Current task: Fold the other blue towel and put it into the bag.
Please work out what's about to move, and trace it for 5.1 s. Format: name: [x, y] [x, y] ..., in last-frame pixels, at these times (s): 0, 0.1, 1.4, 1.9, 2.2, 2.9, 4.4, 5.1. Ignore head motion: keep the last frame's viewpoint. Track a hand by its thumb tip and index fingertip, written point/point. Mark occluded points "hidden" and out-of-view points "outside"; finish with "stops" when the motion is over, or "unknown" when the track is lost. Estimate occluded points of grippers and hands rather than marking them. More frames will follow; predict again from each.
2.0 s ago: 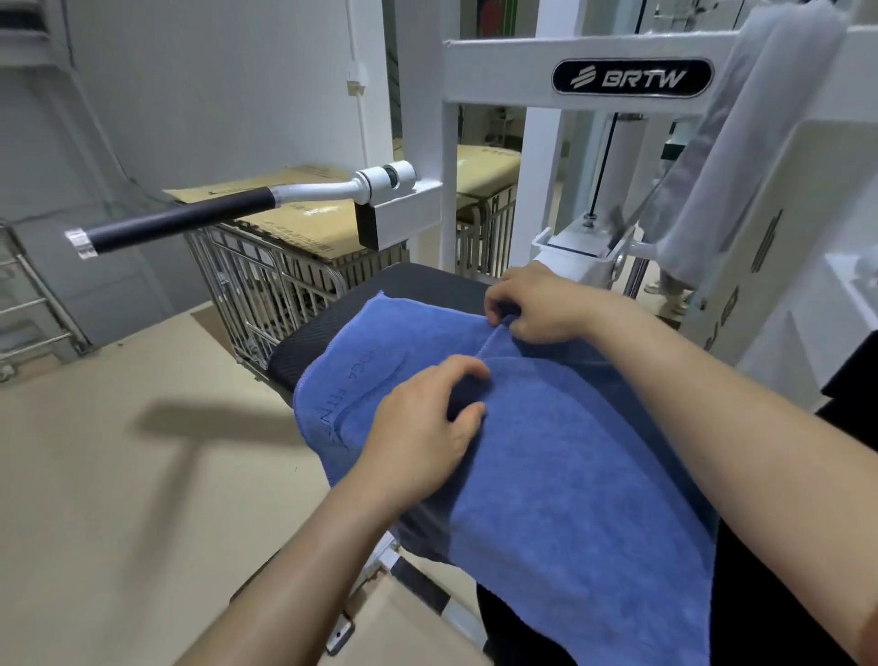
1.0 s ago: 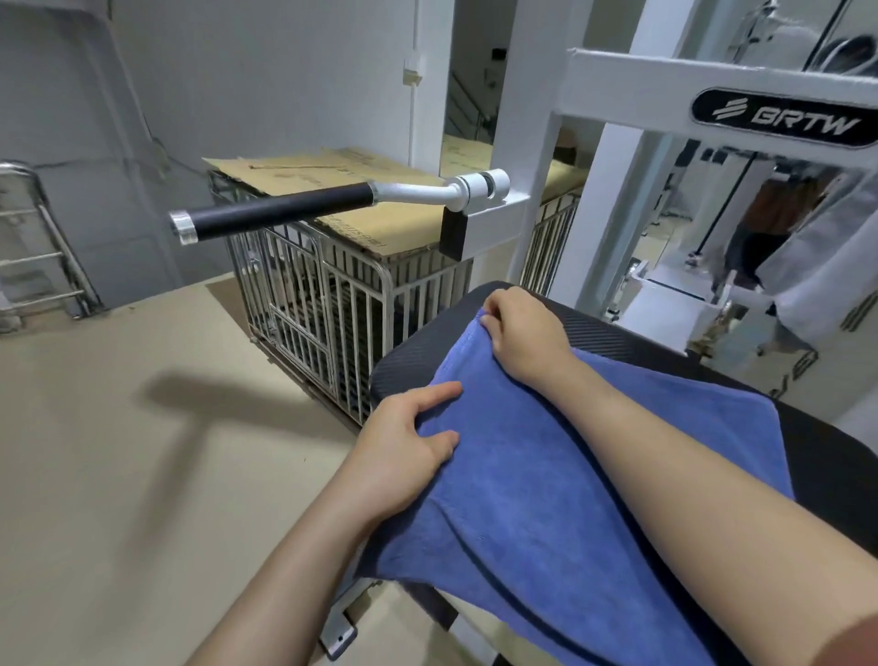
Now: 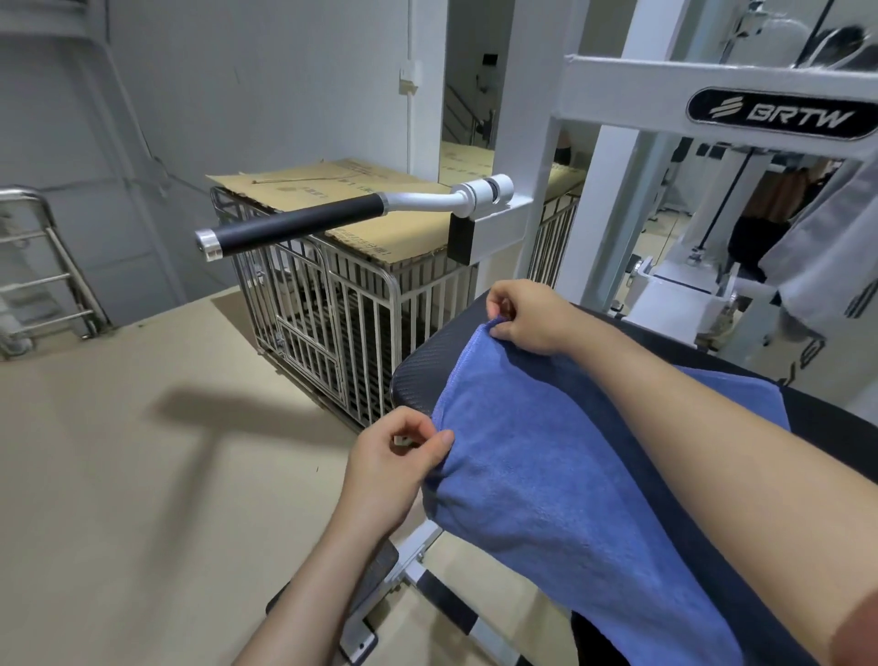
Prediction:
blue towel: [583, 488] [583, 489] [463, 371] [498, 150] [546, 305] [553, 418] [558, 429] [591, 358]
left hand: [449, 435]/[436, 445] [456, 441]/[444, 450] [332, 276]/[321, 299] [376, 84]/[392, 55] [484, 335]/[520, 326] [682, 638]/[775, 639] [505, 289]/[500, 285] [513, 443]/[509, 423]
right hand: [496, 328]/[497, 322] [494, 328]/[486, 310] [581, 197]/[586, 209] [662, 56]/[663, 64] [656, 261]/[651, 271] [718, 345]/[729, 364] [706, 337]/[696, 331] [544, 451]/[548, 424]

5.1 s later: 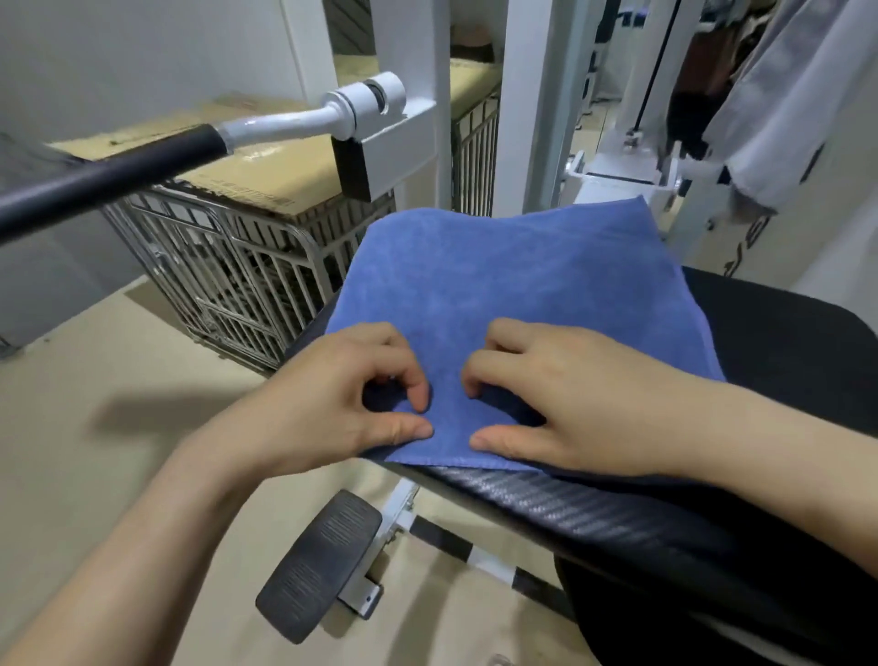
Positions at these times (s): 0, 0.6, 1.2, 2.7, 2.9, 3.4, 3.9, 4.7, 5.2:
blue towel: [514, 302] [516, 340] [473, 424] [454, 357] [453, 357] [462, 364] [462, 315] [455, 364] [470, 388]
left hand: [432, 436]/[426, 408] [386, 429]/[412, 410] [393, 538]/[346, 537] [318, 288]/[301, 329] [319, 291]/[313, 324] [327, 328]/[311, 307] [396, 340]/[406, 331] [388, 426]/[388, 429] [480, 577]/[489, 460]
right hand: [472, 439]/[476, 397] [454, 507]/[518, 461] [713, 539]/[666, 562] [561, 255]/[570, 266] [565, 260]/[572, 263] [579, 286]/[587, 263] [444, 190]/[425, 129] [562, 480]/[520, 454] [549, 528]/[519, 490]

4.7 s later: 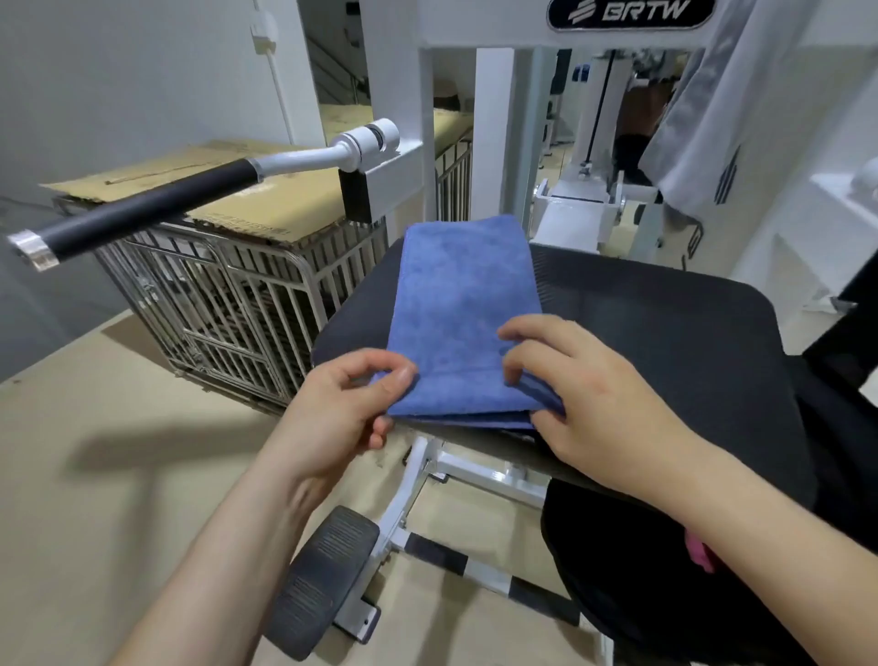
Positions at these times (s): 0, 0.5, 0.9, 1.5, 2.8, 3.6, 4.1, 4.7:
blue towel: [464, 323] [475, 343] [480, 369] [484, 294] [471, 308] [483, 271] [478, 275] [507, 304]
left hand: [413, 375]/[414, 376] [489, 500]/[491, 401] [483, 482]/[478, 470] [488, 225]/[499, 247] [451, 245]/[440, 253] [447, 198]/[433, 155] [441, 249]/[435, 252] [491, 376]/[504, 344]
right hand: [548, 405]/[516, 385] [541, 437]/[516, 418] [524, 346]/[510, 347] [496, 183]/[475, 252] [499, 245]/[504, 251] [451, 201]/[454, 208] [510, 186]/[523, 204] [502, 378]/[489, 323]

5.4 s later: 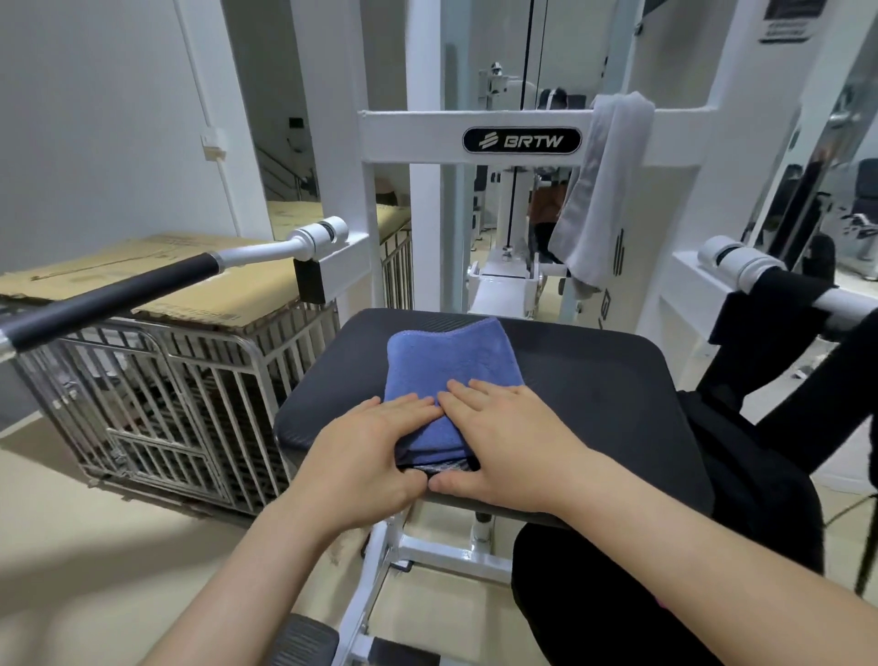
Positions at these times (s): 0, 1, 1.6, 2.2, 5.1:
blue towel: [450, 378] [824, 598] [739, 580] [749, 642] outside
black backpack: [700, 549] [700, 549] [679, 541] [724, 568] [731, 616]
left hand: [426, 465]/[454, 395] [716, 545]/[700, 533] [553, 663]/[569, 612] outside outside
right hand: [425, 477]/[433, 390] [851, 539]/[720, 530] [726, 567]/[715, 561] [796, 656]/[759, 623] outside

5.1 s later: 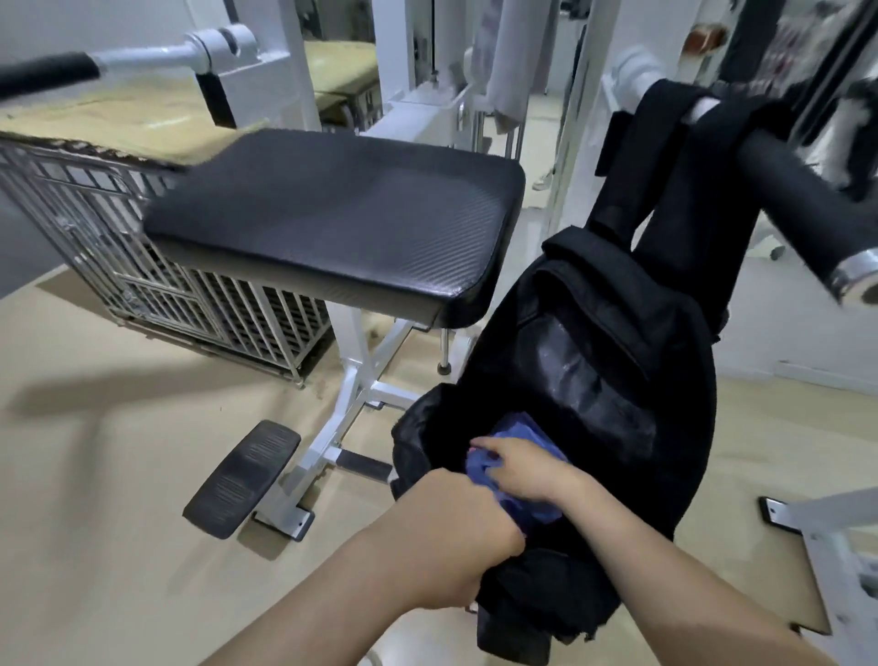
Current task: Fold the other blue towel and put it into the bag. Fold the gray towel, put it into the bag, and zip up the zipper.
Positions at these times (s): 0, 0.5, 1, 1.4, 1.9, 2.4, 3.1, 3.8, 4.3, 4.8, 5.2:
blue towel: [519, 460] [548, 415] stops
gray towel: [508, 58] [508, 58] [508, 58] outside [508, 35] [353, 161] outside [13, 289] outside [82, 359] [208, 265]
black backpack: [576, 426] [584, 358] stops
left hand: [456, 539]/[473, 547] [435, 332]/[465, 337] [564, 103]/[593, 91] [519, 100]/[522, 88] [453, 170]/[467, 171] [241, 82]/[287, 115] outside outside outside outside outside/[11, 146]
right hand: [490, 467]/[469, 436] [498, 209]/[470, 221] [646, 68]/[632, 80] [536, 65]/[537, 43] [498, 21]/[504, 27] [272, 90]/[278, 98] outside [97, 183]/[127, 212] [71, 221]/[47, 214] [165, 292]/[190, 304] [337, 197]/[349, 196]

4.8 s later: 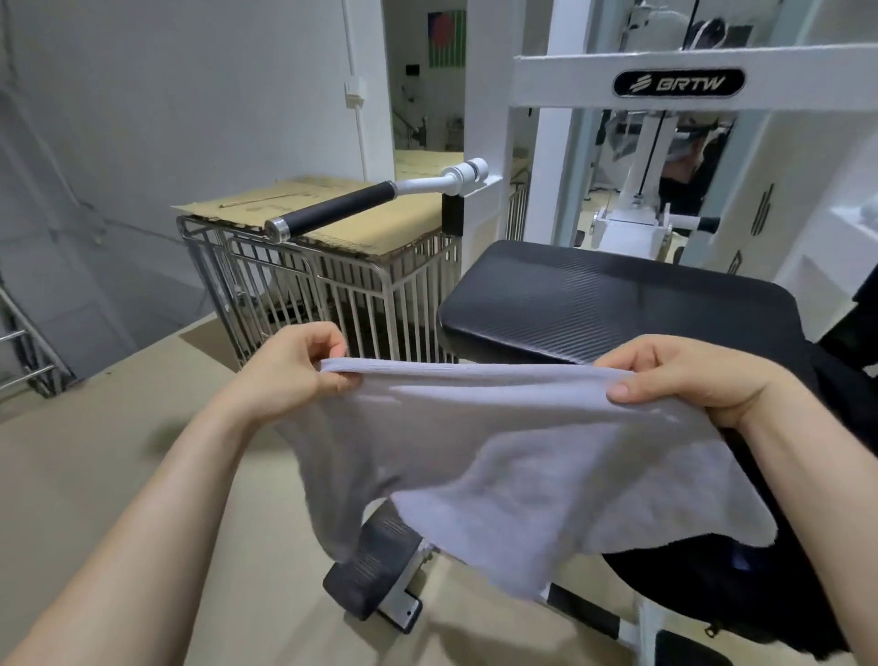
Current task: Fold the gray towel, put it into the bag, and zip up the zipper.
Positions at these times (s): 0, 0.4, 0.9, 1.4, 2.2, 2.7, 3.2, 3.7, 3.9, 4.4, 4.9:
gray towel: [521, 460] [534, 375] [564, 340] [594, 331] [615, 326] [593, 329] [562, 305] [691, 351] [667, 362] [618, 364] [602, 352]
left hand: [357, 383]/[332, 372] [365, 260]/[373, 257] [437, 198]/[435, 198] [627, 282]/[617, 274] [814, 325]/[792, 348] [558, 253]/[569, 262] [664, 334]/[653, 324] [722, 298]/[709, 296] [670, 322]/[645, 295] [523, 312]/[546, 298] [515, 258]/[506, 250]
right hand: [611, 410]/[579, 413] [648, 316]/[660, 315] [646, 252]/[658, 261] [657, 251]/[658, 245] [732, 273]/[747, 271] [645, 210]/[636, 213] [636, 251]/[639, 257] [678, 271]/[653, 253] [638, 268]/[637, 271] [539, 240]/[549, 253] [514, 247]/[516, 252]

